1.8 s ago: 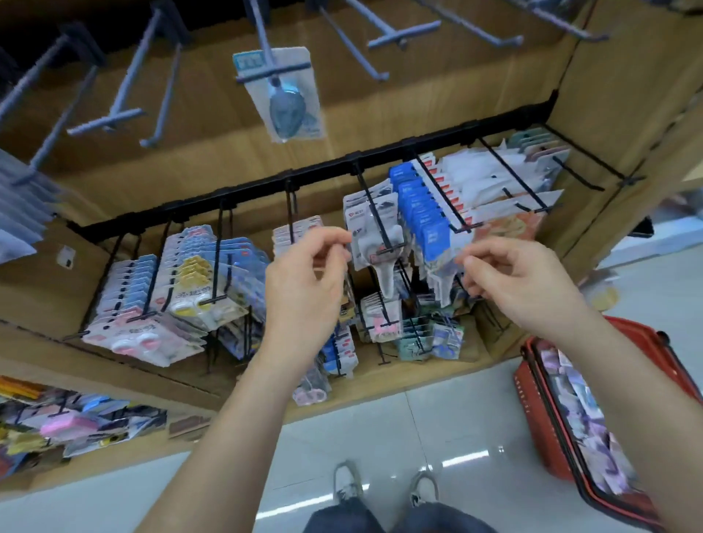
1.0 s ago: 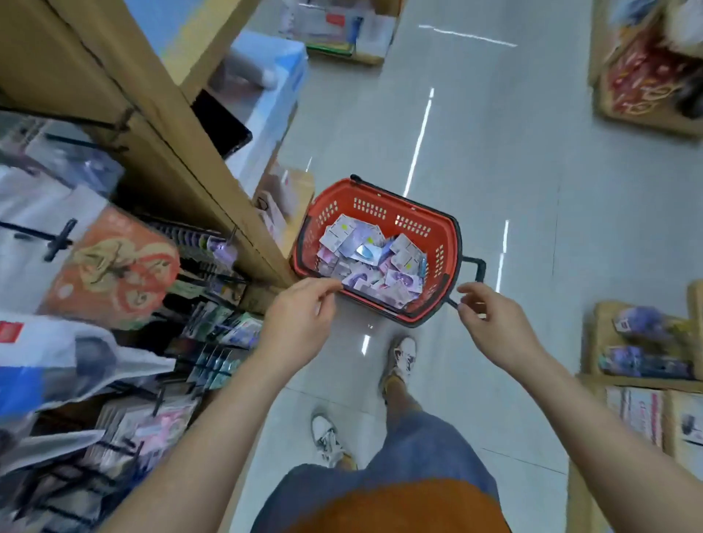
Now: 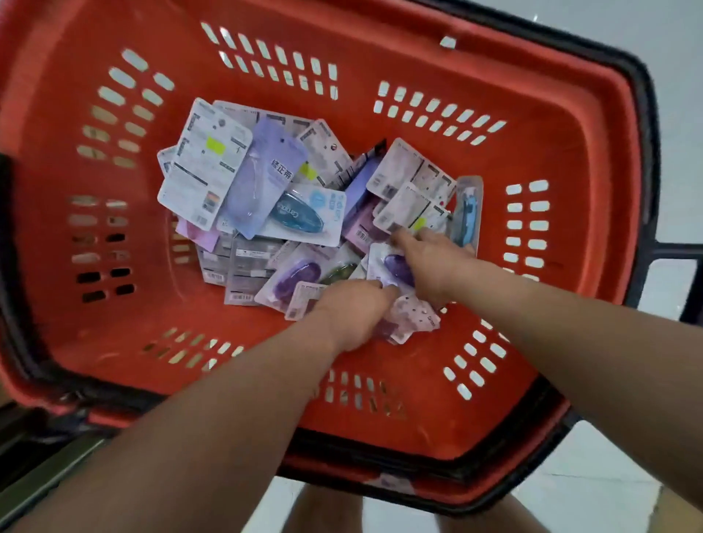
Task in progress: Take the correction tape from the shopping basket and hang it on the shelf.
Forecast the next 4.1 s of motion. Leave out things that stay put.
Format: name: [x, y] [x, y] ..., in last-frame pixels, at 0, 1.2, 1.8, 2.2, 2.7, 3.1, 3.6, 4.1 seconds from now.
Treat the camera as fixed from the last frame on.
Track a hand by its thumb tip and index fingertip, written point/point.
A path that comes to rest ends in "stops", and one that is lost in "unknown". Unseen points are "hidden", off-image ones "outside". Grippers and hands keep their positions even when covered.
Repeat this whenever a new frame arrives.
lavender correction tape pack: [261, 178] [258, 161] [230, 224] [309, 248] [305, 255] [295, 235] [264, 125] hidden
lavender correction tape pack: hidden [405, 250] [411, 242] [417, 244] [404, 244] [414, 246] hidden hidden
lavender correction tape pack with white back: hidden [402, 172] [403, 160] [405, 162] [384, 157] [409, 151] hidden hidden
blue correction tape on white card: [302, 214] [302, 214] [302, 214] [302, 214] [302, 214] [273, 190] hidden hidden
purple correction tape on white card: [395, 267] [359, 211] [360, 215] [367, 221] [351, 230] [355, 229] hidden hidden
left hand: [390, 321]/[386, 293] [245, 185]/[248, 181] [244, 167]/[250, 155] [308, 215]/[300, 198] [294, 234]/[294, 219] [256, 224]/[241, 225] unknown
right hand: [419, 281]/[397, 237] [369, 244]/[377, 219] [375, 240]/[380, 221] [377, 240]/[387, 221] [367, 243]/[400, 113] [378, 230]/[370, 212] unknown

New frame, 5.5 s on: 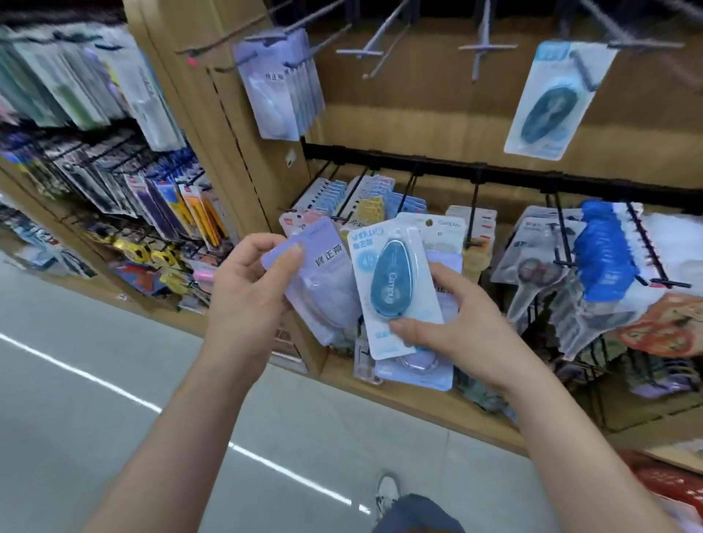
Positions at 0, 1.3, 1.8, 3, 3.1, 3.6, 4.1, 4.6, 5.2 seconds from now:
lavender correction tape pack: [322, 280] [240, 120] [253, 98] [250, 88] stops
lavender correction tape pack: [426, 357] [272, 218] [288, 215] [294, 191] [287, 190] [273, 198] [262, 202] [214, 211] [212, 202]
lavender correction tape pack with white back: [437, 236] [300, 125] [322, 127] [312, 126] [306, 124] [297, 136] [294, 160] [251, 176] [244, 144]
blue correction tape on white card: [393, 286] [247, 150] [271, 147] [208, 159] [229, 167] [227, 161] [219, 170] [178, 176] [201, 234]
purple correction tape on white card: hidden hidden hidden [249, 160] [252, 165] [266, 188] [280, 211] [283, 198] [238, 181]
left hand: [294, 246]/[294, 255] [223, 86]/[234, 92] [260, 116]/[264, 133] [241, 164]/[250, 147] [263, 174]/[274, 162] [281, 174]/[285, 182] [255, 180]/[274, 187] [222, 195]/[220, 192] [232, 191]/[238, 187]
right hand: [393, 324]/[398, 275] [257, 193]/[265, 156] [277, 188]/[287, 152] [277, 197]/[326, 120] [267, 201]/[330, 116] [263, 201]/[319, 135] [279, 210]/[342, 161] [312, 181]/[322, 171] [270, 131]/[279, 131]

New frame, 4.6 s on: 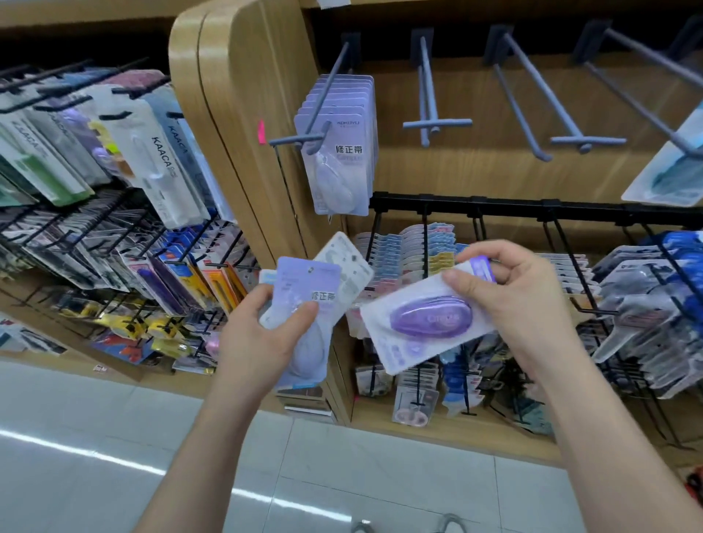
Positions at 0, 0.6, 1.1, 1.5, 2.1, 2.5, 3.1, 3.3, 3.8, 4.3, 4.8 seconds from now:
lavender correction tape pack: [302, 322] [312, 320] [348, 279] [323, 292] [327, 288] [345, 283] [360, 269] [345, 277] [375, 262] [368, 224] [322, 215]
lavender correction tape pack with white back: [343, 269] [346, 238] [360, 196] [341, 204] [343, 211] [367, 208] [404, 205] [430, 230] [437, 251] [469, 244] [440, 229]
blue correction tape on white card: [269, 297] [346, 396] [364, 363] [332, 372] [334, 365] [356, 363] [370, 347] [353, 359] [393, 341] [433, 288] [406, 278]
purple correction tape on white card: [431, 315] [370, 302] [410, 250] [413, 219] [415, 170] [418, 139] [419, 123] stops
left hand: [309, 299]/[306, 295] [341, 305]/[345, 295] [365, 272]/[361, 260] [323, 276]/[326, 258] [328, 275]/[327, 262] [343, 265]/[351, 260] [350, 251]/[360, 251] [340, 251]/[349, 261] [361, 230]/[376, 232] [357, 199]/[368, 200] [314, 195]/[317, 183]
right hand: [440, 275]/[455, 263] [381, 218]/[388, 214] [438, 202]/[425, 206] [443, 161]/[434, 187] [411, 190]/[425, 162] [420, 175]/[458, 173] [405, 232]/[405, 200] [441, 221]/[467, 169] [399, 287]/[390, 269] [419, 311]/[421, 272] [395, 297]/[395, 256]

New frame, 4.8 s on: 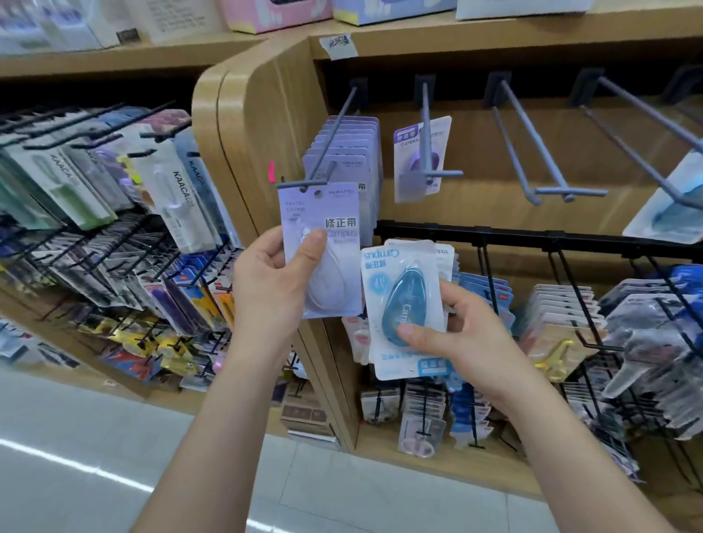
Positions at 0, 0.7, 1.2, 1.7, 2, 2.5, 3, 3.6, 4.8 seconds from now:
lavender correction tape pack: [323, 251] [325, 233] [335, 205] stops
lavender correction tape pack with white back: [437, 264] [440, 257] [428, 255] [390, 274] [388, 267] [397, 266] [402, 310] [375, 323] [333, 241]
blue correction tape on white card: [404, 310] [391, 291] [379, 290] [350, 312] [364, 345] [353, 313] [298, 351] [283, 369] [284, 329]
left hand: [316, 231]/[320, 220] [314, 260]/[318, 270] [314, 257]/[317, 258] [312, 259]/[314, 237] [351, 348]/[369, 304] [345, 288]/[330, 272] [304, 286]/[306, 251] [334, 294]/[327, 309] [298, 238]/[310, 253]
right hand: [393, 329]/[395, 288] [386, 317]/[387, 279] [377, 313]/[380, 282] [381, 316]/[378, 306] [373, 303]/[382, 301] [376, 283]/[374, 291] [402, 285]/[399, 233] [376, 318]/[376, 336] [341, 260]/[344, 282]

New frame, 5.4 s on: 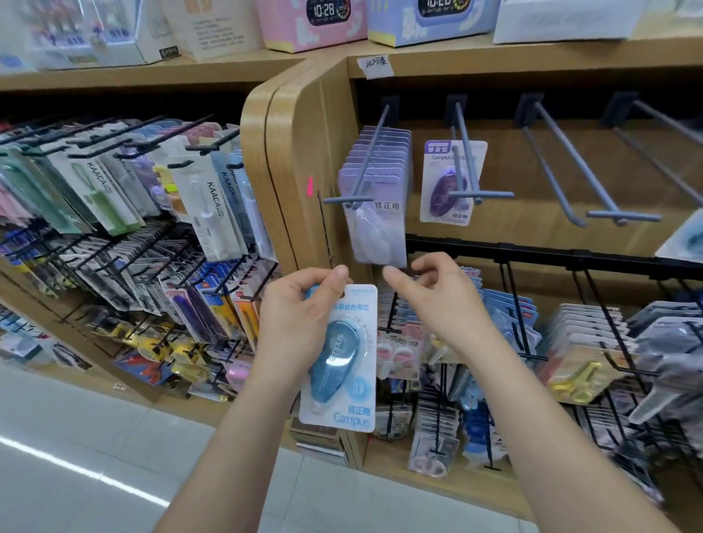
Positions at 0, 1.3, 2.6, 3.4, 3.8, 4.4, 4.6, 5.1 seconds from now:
blue correction tape on white card: [338, 357] [557, 283] outside outside outside outside outside outside
left hand: [344, 263]/[355, 282] [577, 223]/[597, 213] outside outside outside outside outside [689, 252]/[676, 237]
right hand: [385, 266]/[405, 268] [572, 314]/[561, 331] outside outside outside outside outside outside

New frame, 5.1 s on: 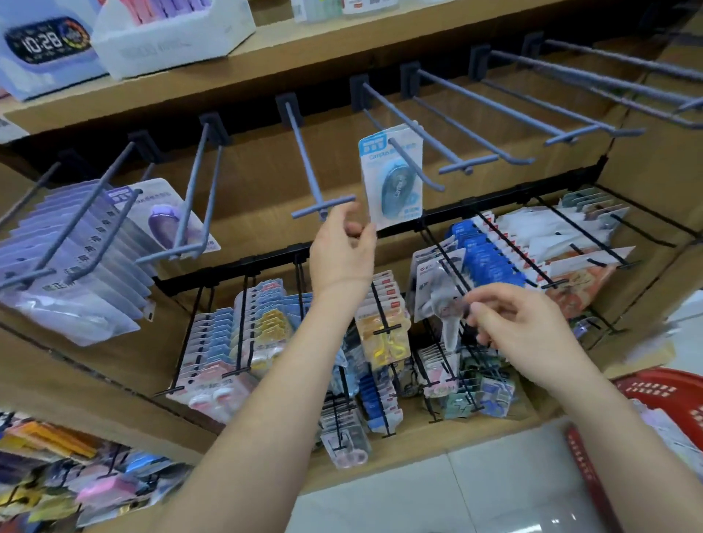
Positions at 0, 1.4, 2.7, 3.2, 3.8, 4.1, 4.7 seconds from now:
pink correction tape on white card: hidden hidden [686, 522] [686, 507] outside outside outside
white-backed correction tape pack with barcode: hidden hidden hidden [652, 500] outside outside outside
bunch of pink and periwinkle correction tape packs: hidden outside outside outside outside outside [689, 449]
left hand: [369, 221]/[363, 209] outside [681, 495]/[672, 498] [689, 509]/[685, 487] [694, 518]/[689, 491] [694, 507]/[683, 487] [666, 458]/[665, 439]
right hand: [474, 305]/[460, 305] outside outside outside outside outside outside

